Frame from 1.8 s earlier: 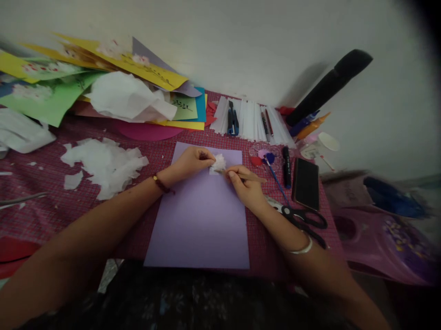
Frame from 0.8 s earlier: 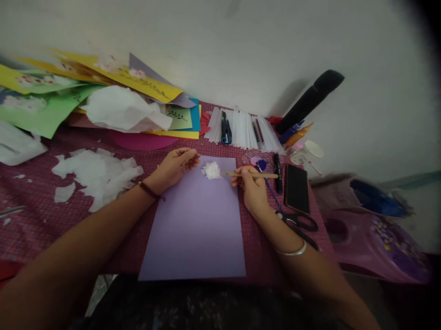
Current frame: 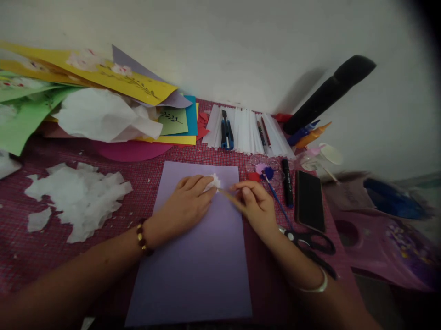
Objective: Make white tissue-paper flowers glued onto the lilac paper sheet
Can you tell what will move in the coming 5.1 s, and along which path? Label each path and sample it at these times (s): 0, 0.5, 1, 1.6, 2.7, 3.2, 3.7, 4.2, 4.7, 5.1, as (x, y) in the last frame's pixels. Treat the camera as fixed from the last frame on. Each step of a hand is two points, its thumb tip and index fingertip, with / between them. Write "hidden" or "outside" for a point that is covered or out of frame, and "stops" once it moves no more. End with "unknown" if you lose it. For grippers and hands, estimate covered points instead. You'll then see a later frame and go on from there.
thin wooden stick: (236, 202) (204, 227) (200, 255) (213, 227) (239, 214) (221, 202) (214, 216) (264, 215) (299, 245) (263, 243)
left hand: (208, 199)/(217, 190) (211, 204)/(211, 206) (205, 195)/(215, 169) (206, 186)/(206, 169) (170, 289)/(180, 277) (169, 290)/(180, 276) (166, 297)/(178, 281) stops
right hand: (242, 189)/(234, 188) (230, 202)/(221, 202) (207, 236)/(211, 238) (215, 220)/(214, 223) (228, 215)/(223, 213) (219, 219)/(215, 211) (214, 227)/(211, 218) (242, 223)/(232, 221) (268, 228)/(248, 232) (224, 233)/(232, 247)

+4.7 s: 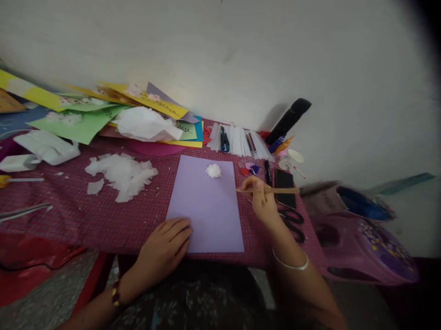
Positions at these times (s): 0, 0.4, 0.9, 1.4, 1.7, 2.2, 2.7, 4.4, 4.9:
thin wooden stick: (269, 191) (250, 197) (222, 216) (233, 194) (237, 194) (230, 191) (219, 199) (228, 192) (232, 208)
yellow hot glue gun: (3, 182) (3, 182) (3, 182) (3, 182) (3, 182) (3, 182) (3, 182) (32, 164) (214, 167)
left hand: (188, 238)/(193, 232) (188, 239)/(193, 232) (187, 240)/(192, 231) (188, 239)/(193, 232) (188, 239)/(194, 232) (189, 241)/(193, 234) (190, 241)/(194, 234) outside (212, 196)/(205, 191)
right hand: (252, 181)/(241, 193) (226, 192)/(231, 204) (206, 214)/(214, 222) (228, 195)/(220, 189) (230, 192)/(221, 197) (231, 188)/(226, 197) (221, 200)/(212, 198) (234, 191)/(226, 190) (222, 195)/(219, 174)

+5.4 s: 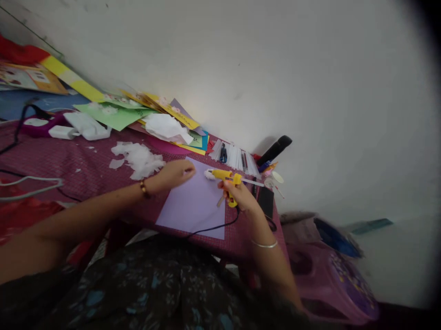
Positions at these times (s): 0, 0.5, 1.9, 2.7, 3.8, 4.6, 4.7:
yellow hot glue gun: (227, 179) (211, 181) (207, 185) stops
left hand: (194, 174)/(192, 177) (183, 167)/(184, 170) stops
right hand: (222, 181)/(220, 187) (204, 183)/(206, 185) (202, 185)/(203, 185) stops

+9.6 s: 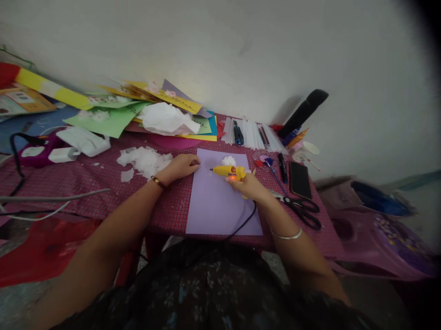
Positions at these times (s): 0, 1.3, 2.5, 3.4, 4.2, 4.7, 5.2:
yellow hot glue gun: (230, 171) (230, 174) (230, 175) (228, 149) (240, 163) (217, 167) (86, 196)
left hand: (197, 166)/(199, 166) (197, 166)/(199, 166) (197, 166)/(199, 166) (195, 166)/(197, 167) (244, 190)/(240, 193) (222, 194)/(213, 193) (114, 202)/(114, 198)
right hand: (225, 179)/(222, 175) (225, 180)/(223, 177) (226, 182)/(224, 180) (226, 165)/(231, 169) (246, 167)/(232, 167) (234, 184)/(223, 174) (223, 191)/(218, 187)

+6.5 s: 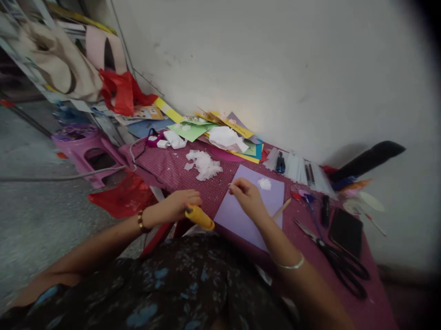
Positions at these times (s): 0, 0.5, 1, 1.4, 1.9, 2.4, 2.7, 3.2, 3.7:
thin wooden stick: (281, 210) (281, 210) (281, 210) (281, 210) (282, 205) (297, 180) (272, 186) (272, 190) (259, 201)
yellow hot glue gun: (200, 217) (150, 157) (152, 155) (152, 155) (152, 155) (152, 155) (152, 155) hidden hidden
small white tissue piece: (189, 166) (189, 166) (189, 166) (190, 165) (238, 165) (246, 168) (247, 167) (243, 168) (238, 162)
small translucent glue scrap: (229, 186) (249, 190) (247, 199) (245, 205) (243, 213) stops
left hand: (198, 207)/(196, 209) (159, 161)/(146, 165) (189, 161)/(189, 158) (194, 167)/(188, 167) (245, 172)/(243, 173) (249, 169)/(247, 170) (247, 166)/(248, 165) (243, 167)/(242, 169) (238, 156)/(234, 163)
right hand: (230, 187)/(231, 193) (249, 189)/(249, 196) (241, 214)/(244, 220) (242, 223)/(242, 225) (279, 213)/(277, 212) (295, 176)/(290, 177) (276, 179)/(272, 182) (264, 189)/(259, 188) (252, 202)/(255, 207)

